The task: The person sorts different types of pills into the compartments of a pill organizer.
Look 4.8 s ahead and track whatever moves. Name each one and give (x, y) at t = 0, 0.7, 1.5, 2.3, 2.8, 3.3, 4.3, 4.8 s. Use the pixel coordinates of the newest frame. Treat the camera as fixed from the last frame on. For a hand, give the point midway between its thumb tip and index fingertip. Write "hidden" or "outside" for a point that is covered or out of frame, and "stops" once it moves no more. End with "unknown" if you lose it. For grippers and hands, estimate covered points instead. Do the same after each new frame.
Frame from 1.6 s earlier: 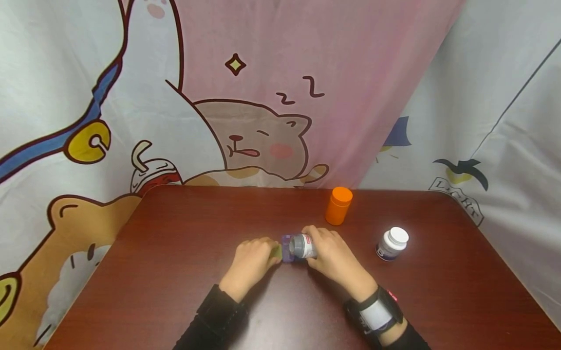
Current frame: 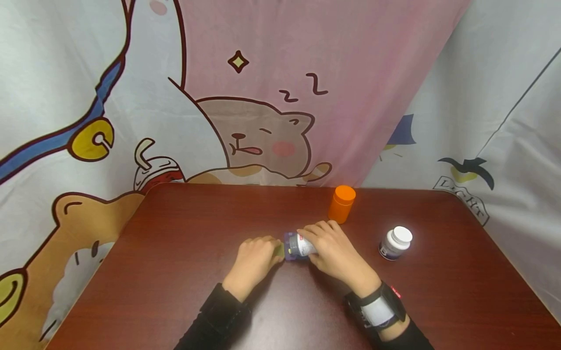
gray pill bottle: (302, 245) (301, 246) (300, 246) (307, 244) (314, 274) (305, 296) stops
left hand: (280, 256) (280, 256) (279, 256) (279, 258) (280, 256) (278, 257) (283, 270) (306, 300)
right hand: (304, 244) (303, 244) (303, 245) (307, 243) (307, 273) (298, 295) (320, 295) (367, 304)

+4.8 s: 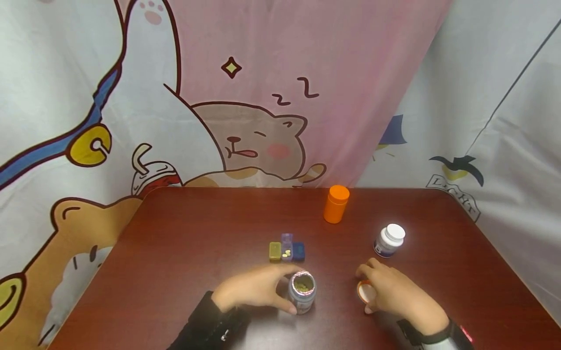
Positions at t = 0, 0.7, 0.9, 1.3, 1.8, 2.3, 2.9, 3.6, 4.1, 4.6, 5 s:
gray and orange bottle cap: (366, 291) (356, 286) (340, 274) (322, 266) (304, 282) stops
right hand: (362, 301) (354, 291) (334, 279) (326, 278) (300, 289) (295, 286) (294, 289) (303, 281) (303, 285) (301, 288) (299, 288)

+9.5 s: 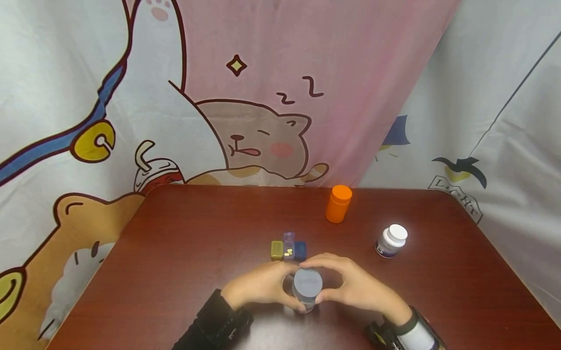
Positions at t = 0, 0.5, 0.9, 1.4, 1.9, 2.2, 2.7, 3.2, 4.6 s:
right hand: (306, 287) (296, 292) (294, 289) (296, 292) (312, 282) (306, 290) (297, 290) stops

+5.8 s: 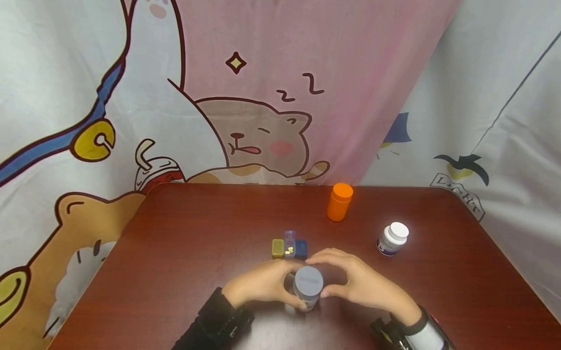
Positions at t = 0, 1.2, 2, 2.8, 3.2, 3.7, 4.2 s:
gray pill bottle: (307, 296) (306, 295) (311, 279) (349, 231) (354, 224) stops
gray and orange bottle cap: (309, 281) (308, 281) (316, 263) (355, 218) (359, 211) stops
left hand: (309, 298) (309, 297) (308, 278) (304, 272) (302, 270) (293, 261) (277, 246)
right hand: (312, 283) (304, 287) (312, 275) (353, 225) (358, 217) (358, 215) (352, 217)

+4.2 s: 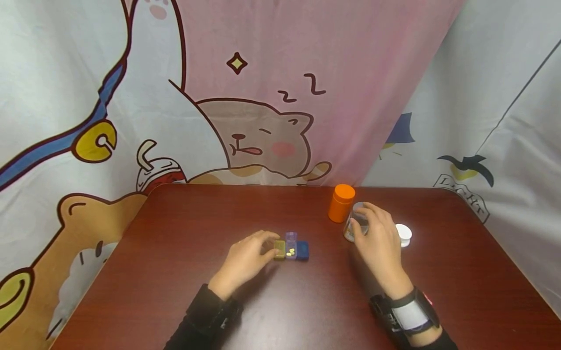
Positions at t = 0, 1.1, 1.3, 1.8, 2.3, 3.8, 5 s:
three-color pill organizer: (291, 250) (291, 248) (292, 250) (290, 248) (290, 247) (291, 253) (309, 251)
right hand: (354, 218) (291, 250) (290, 258) (289, 267) (290, 268) (295, 260) (287, 256)

